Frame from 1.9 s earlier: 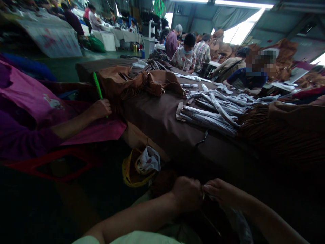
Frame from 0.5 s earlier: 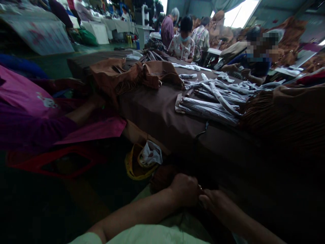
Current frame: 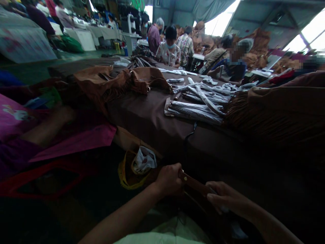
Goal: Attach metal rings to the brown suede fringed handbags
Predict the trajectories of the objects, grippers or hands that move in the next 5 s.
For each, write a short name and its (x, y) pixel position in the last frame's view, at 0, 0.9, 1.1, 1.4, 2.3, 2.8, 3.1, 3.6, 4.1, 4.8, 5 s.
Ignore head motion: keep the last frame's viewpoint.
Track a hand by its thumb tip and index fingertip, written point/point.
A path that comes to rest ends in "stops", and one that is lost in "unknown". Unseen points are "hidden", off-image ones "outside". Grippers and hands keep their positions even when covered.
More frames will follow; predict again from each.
brown suede fringed handbag: (180, 200) (202, 220) (215, 227) (218, 221) (222, 211) (217, 204) (222, 209) (250, 224) (237, 222) stops
white-wrapped bag handle: (229, 213) (209, 198) (225, 192) (233, 195) (218, 156) (207, 152) (207, 153) (226, 163) (214, 162) (211, 160) (207, 159)
left hand: (183, 178)/(182, 176) (203, 199)/(196, 191) (207, 184)/(200, 179) (199, 169)/(194, 167) (277, 210)/(258, 201) (263, 202)/(243, 194) (272, 207)/(248, 196) (318, 241)/(291, 214) (278, 217)/(263, 206) (274, 227)/(267, 213) (266, 225)/(261, 211)
right hand: (207, 198)/(210, 199) (218, 210)/(209, 192) (249, 224)/(241, 217) (283, 238)/(270, 235) (286, 226)/(267, 213) (244, 207)/(241, 195) (251, 215)/(249, 203) (293, 230)/(289, 218) (282, 221)/(270, 205) (274, 223)/(263, 208) (278, 225)/(265, 209)

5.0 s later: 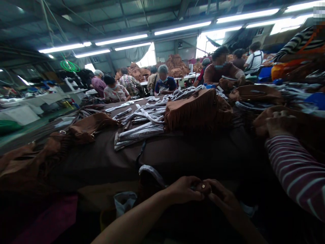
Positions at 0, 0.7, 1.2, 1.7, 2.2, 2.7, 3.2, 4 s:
brown suede fringed handbag: (188, 216) (187, 217) (184, 219) stops
left hand: (204, 199)/(204, 187) (201, 200)/(203, 195) (201, 201)/(202, 191) (200, 201)/(201, 192) (201, 203)/(203, 193) (197, 200)/(198, 194) (197, 196)/(197, 193) (198, 200)/(198, 195)
right hand: (210, 191)/(204, 183) (208, 200)/(205, 201) (207, 198)/(202, 186) (205, 200)/(198, 190) (205, 202)/(205, 209) (203, 203)/(196, 190) (202, 199)/(195, 187) (205, 201)/(195, 191)

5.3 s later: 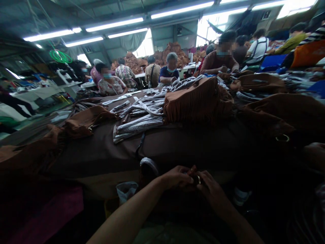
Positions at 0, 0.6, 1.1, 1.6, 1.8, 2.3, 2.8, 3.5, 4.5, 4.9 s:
brown suede fringed handbag: (180, 203) (180, 203) (180, 202) (179, 202) (181, 202) (181, 203) (179, 200) (171, 199) (167, 198) (166, 196)
white-wrapped bag handle: (149, 163) (149, 162) (149, 162) (149, 162) (149, 162) (149, 163) (148, 162) (145, 162) (141, 165) (140, 164)
left hand: (193, 182)/(194, 180) (194, 182)/(196, 180) (194, 184)/(194, 182) (194, 184)/(193, 182) (194, 185)/(192, 184) (193, 185)/(192, 183) (195, 179)/(192, 177) (196, 176)/(183, 173) (180, 173)/(173, 173) (175, 165)/(169, 168)
right hand: (198, 184)/(194, 175) (199, 184)/(193, 174) (197, 186)/(195, 175) (197, 188)/(193, 178) (198, 185)/(193, 176) (197, 187)/(193, 177) (194, 182)/(190, 175) (191, 183)/(188, 178) (176, 182)/(176, 175) (173, 180)/(173, 175)

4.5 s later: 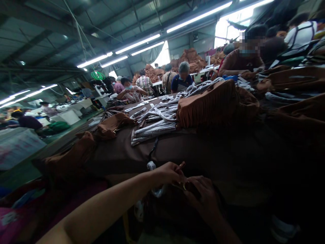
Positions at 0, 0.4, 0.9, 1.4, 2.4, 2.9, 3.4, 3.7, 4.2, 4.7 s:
brown suede fringed handbag: (175, 205) (175, 202) (174, 204) (173, 204) (173, 204) (173, 206) (173, 208) (173, 210) stops
left hand: (189, 180)/(183, 180) (184, 172)/(179, 174) (183, 176)/(177, 179) (183, 177)/(177, 180) (181, 184)/(175, 185) unknown
right hand: (186, 190)/(186, 182) (183, 188)/(184, 182) (184, 189)/(183, 183) (183, 190)/(182, 183) (182, 196)/(180, 190) (183, 198)/(181, 193) (186, 200)/(182, 192) (183, 206)/(179, 196) stops

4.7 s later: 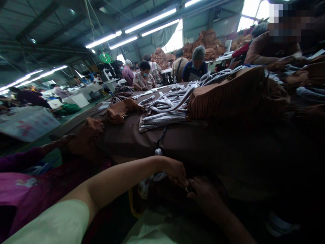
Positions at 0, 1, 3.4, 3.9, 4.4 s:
brown suede fringed handbag: (180, 197) (184, 200) (188, 193) (188, 192) (181, 197)
white-wrapped bag handle: (158, 153) (161, 158) (164, 169) hidden hidden
left hand: (190, 189)/(180, 186) (193, 193)/(182, 194) (198, 194)/(193, 205) unknown
right hand: (190, 194)/(185, 184) (192, 189)/(186, 178) (194, 186)/(194, 189) (194, 184)/(195, 188) (183, 184)/(187, 186)

